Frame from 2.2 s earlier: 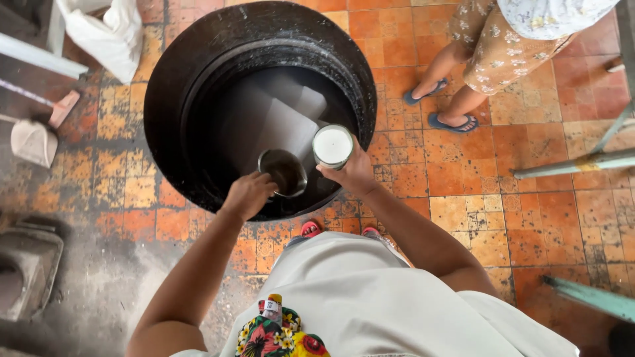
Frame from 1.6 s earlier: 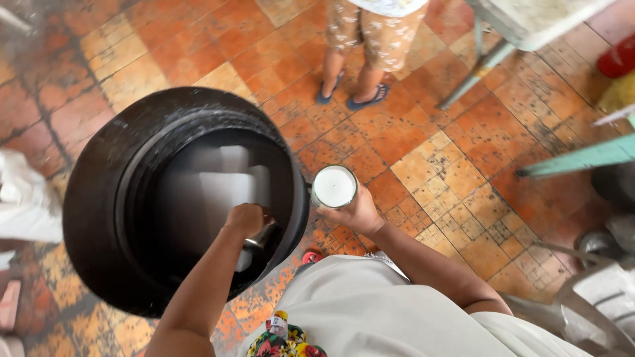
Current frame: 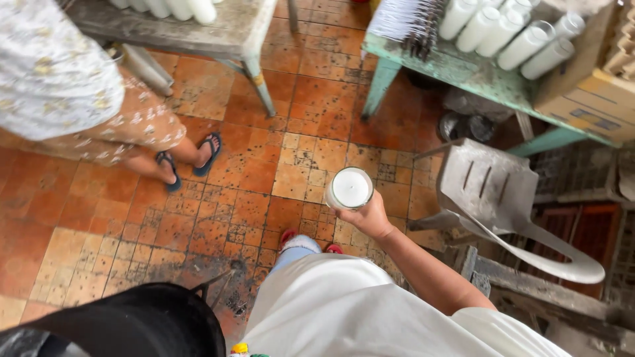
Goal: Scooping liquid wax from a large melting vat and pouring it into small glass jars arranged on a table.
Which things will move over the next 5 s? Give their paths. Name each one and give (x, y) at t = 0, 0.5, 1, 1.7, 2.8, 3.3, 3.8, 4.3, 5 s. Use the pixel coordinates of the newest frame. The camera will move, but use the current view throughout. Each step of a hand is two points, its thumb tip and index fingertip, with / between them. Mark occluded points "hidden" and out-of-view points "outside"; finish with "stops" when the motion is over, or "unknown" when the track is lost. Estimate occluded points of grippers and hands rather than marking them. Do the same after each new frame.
metal pouring cup: hidden (196, 154) (284, 82) (324, 38) (347, 23) (352, 23) (354, 24) (355, 29) (341, 11)
glass jar with white candle: (350, 189) (394, 153) (428, 103) (462, 65) (463, 52) (463, 54) (463, 55) (477, 36) (466, 47)
right hand: (330, 210)/(350, 180) (374, 168)/(393, 147) (406, 111)/(433, 97) (443, 70)/(470, 61) (451, 54)/(469, 47) (453, 54)/(470, 49) (452, 57)/(469, 50) (465, 41)/(488, 29) (457, 58)/(475, 35)

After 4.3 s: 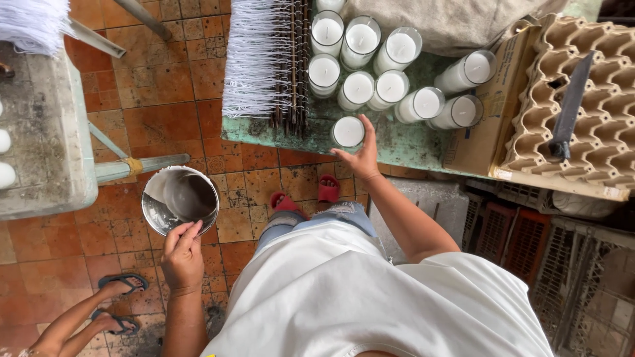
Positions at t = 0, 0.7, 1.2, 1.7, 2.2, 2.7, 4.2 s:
metal pouring cup: (181, 200) (156, 172) (139, 168) (133, 157) (147, 148) (161, 155) (172, 168)
glass jar with white candle: (348, 133) (345, 134) (350, 142) (458, 89) (480, 41) (441, 58) (432, 58)
left hand: (194, 231)/(199, 222) (172, 205)/(175, 198) (155, 197)/(154, 192) (157, 185)/(153, 179) (175, 175)/(171, 168) (187, 180)/(186, 173) (200, 190)/(196, 185)
right hand: (332, 149)/(362, 115) (336, 151)/(352, 113) (344, 161)/(362, 120) (452, 118)/(492, 48) (476, 63)/(509, 4) (434, 75)/(455, 32) (420, 63)/(441, 21)

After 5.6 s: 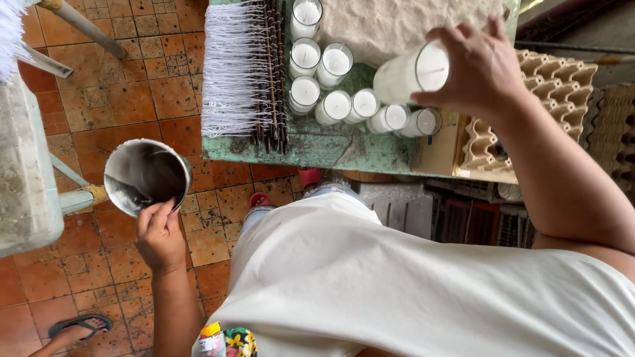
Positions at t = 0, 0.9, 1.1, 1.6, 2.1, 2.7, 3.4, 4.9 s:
metal pouring cup: (147, 178) (144, 195) (141, 198) (144, 210) (164, 245) outside outside outside
glass jar with white candle: (412, 74) (316, 147) (314, 146) (320, 145) (316, 147) (193, 275) outside outside
left hand: (173, 206)/(171, 199) (163, 228)/(166, 222) (161, 230)/(164, 224) (171, 238)/(171, 233) (197, 263)/(195, 260) outside outside outside
right hand: (410, 100)/(426, 37) (312, 164)/(319, 130) (312, 163)/(318, 126) (313, 172)/(337, 145) (303, 175)/(310, 146) (219, 292)/(184, 276) outside outside

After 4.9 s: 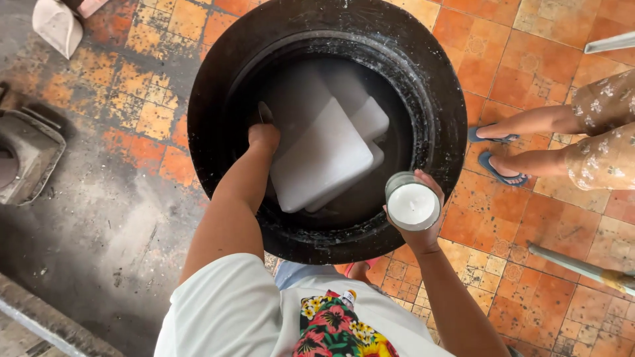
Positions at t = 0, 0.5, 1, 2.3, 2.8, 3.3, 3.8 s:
metal pouring cup: (265, 117) (282, 107) (306, 139) (367, 197) (385, 207) stops
glass jar with white candle: (412, 202) (407, 195) (396, 182) (399, 182) stops
left hand: (269, 140)/(266, 142) (279, 131)/(280, 128) (295, 176)/(290, 178) (351, 226)/(341, 244) (359, 235)/(358, 256) stops
right hand: (381, 206)/(424, 176) (383, 206)/(420, 175) (377, 208)/(411, 171) stops

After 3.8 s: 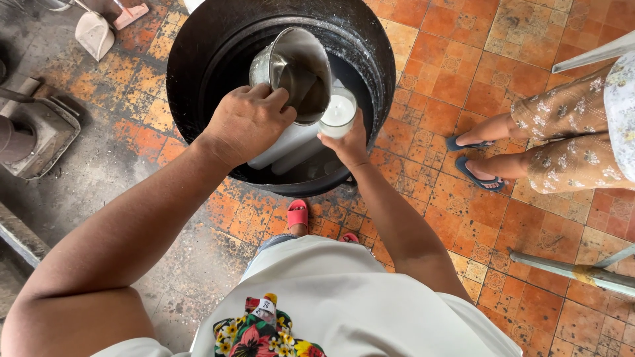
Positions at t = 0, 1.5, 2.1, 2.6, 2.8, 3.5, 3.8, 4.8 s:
metal pouring cup: (292, 76) (294, 71) (294, 70) (293, 69) (294, 69) (296, 70) (288, 68) (304, 147)
glass jar with white candle: (337, 112) (337, 113) (336, 113) (336, 112) (336, 113) (337, 114) (338, 114) (350, 137)
left hand: (276, 107)/(273, 123) (277, 103)/(275, 121) (279, 103)/(276, 121) (278, 103)/(276, 121) (278, 103)/(277, 120) (271, 97)/(275, 118) (264, 97)/(263, 116) (298, 158)/(296, 159)
right hand: (316, 135)/(344, 103) (316, 135)/(343, 103) (315, 136)/(343, 104) (316, 136)/(343, 104) (316, 136)/(343, 104) (317, 136)/(344, 104) (317, 137)/(346, 104) (325, 157)/(364, 127)

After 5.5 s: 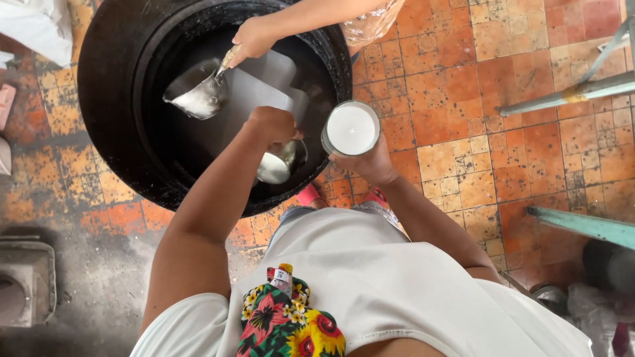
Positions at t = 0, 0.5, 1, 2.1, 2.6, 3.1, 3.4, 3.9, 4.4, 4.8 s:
metal pouring cup: (281, 160) (275, 156) (422, 102) outside outside outside outside outside outside outside
glass jar with white candle: (351, 130) (393, 147) (501, 201) outside outside outside outside outside outside outside
left hand: (301, 138)/(282, 144) (299, 128)/(276, 135) (397, 146)/(397, 133) outside outside outside outside outside outside outside
right hand: (325, 161)/(345, 120) (361, 177)/(390, 135) (467, 220)/(513, 186) outside outside outside outside outside outside outside

